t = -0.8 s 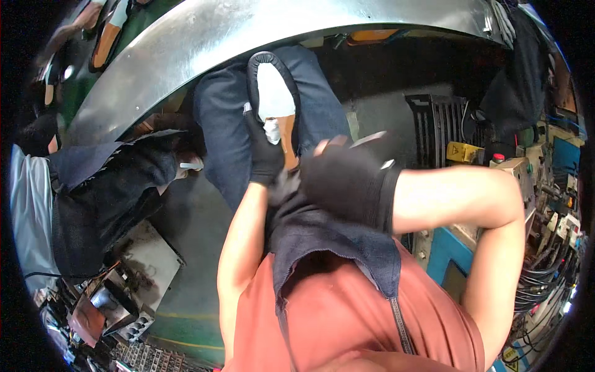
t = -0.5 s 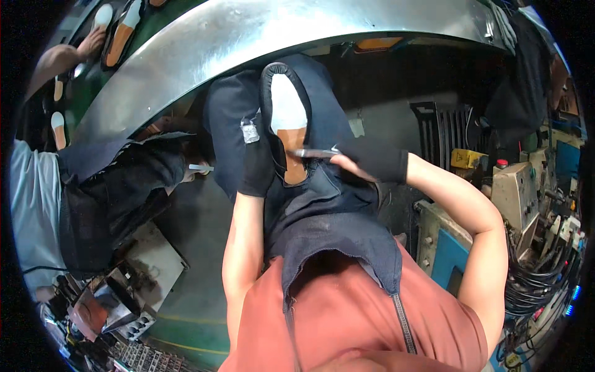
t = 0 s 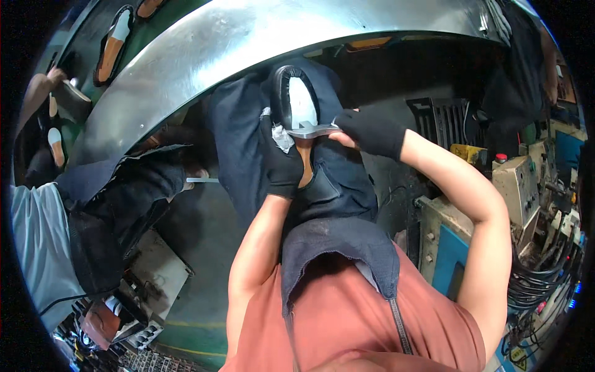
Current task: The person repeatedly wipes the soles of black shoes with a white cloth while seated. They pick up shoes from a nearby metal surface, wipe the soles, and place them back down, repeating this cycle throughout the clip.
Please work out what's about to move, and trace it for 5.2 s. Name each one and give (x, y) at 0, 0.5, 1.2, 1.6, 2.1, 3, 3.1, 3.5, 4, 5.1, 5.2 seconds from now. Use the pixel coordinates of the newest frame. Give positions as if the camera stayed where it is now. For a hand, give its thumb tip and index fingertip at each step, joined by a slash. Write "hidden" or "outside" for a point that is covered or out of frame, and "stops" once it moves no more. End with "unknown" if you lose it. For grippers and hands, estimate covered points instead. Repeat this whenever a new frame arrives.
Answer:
black shoe with white and tan sole: (297, 123) (295, 132) (292, 134) (283, 98) outside outside outside outside hidden hidden hidden
black shoe with white and tan sole: hidden hidden hidden outside outside (262, 155) (280, 150) (282, 143) (275, 148) (271, 190) (267, 196)
metal lasting pliers: (318, 131) (311, 151) (298, 145) (348, 153) (321, 105) (343, 106) (334, 121) (295, 144) (292, 145) hidden hidden
left hand: (286, 128)/(268, 112) (266, 123)/(278, 114) (310, 160)/(294, 133) (285, 102)/(270, 79) outside (262, 143)/(250, 117) (278, 121)/(275, 104) (251, 94)/(284, 95) (244, 106)/(276, 105) (217, 194)/(263, 147) (219, 211)/(269, 153)
right hand: (333, 138)/(345, 130) (327, 158)/(338, 149) (318, 151)/(331, 142) (351, 155)/(340, 170) (326, 101)/(319, 127) (355, 115)/(334, 142) (350, 134)/(330, 160) (310, 153)/(291, 168) (305, 165)/(309, 180) (328, 231)/(319, 215) (340, 240)/(333, 222)

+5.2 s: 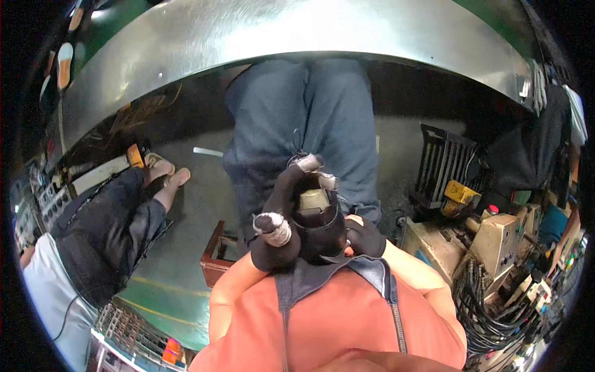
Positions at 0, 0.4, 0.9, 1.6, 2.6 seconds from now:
black shoe with white and tan sole: (318, 219) (318, 221) (306, 156) (335, 154) (325, 151)
metal lasting pliers: hidden hidden (331, 202) (349, 156) (346, 185)
left hand: (256, 221)/(311, 158) (329, 219)/(325, 169) (284, 142)/(298, 127) (306, 176)/(304, 145) (330, 193)/(301, 168)
right hand: (338, 252)/(337, 233) (342, 250)/(341, 234) (336, 227)/(338, 215) (361, 172)/(376, 168) (355, 196)/(363, 195)

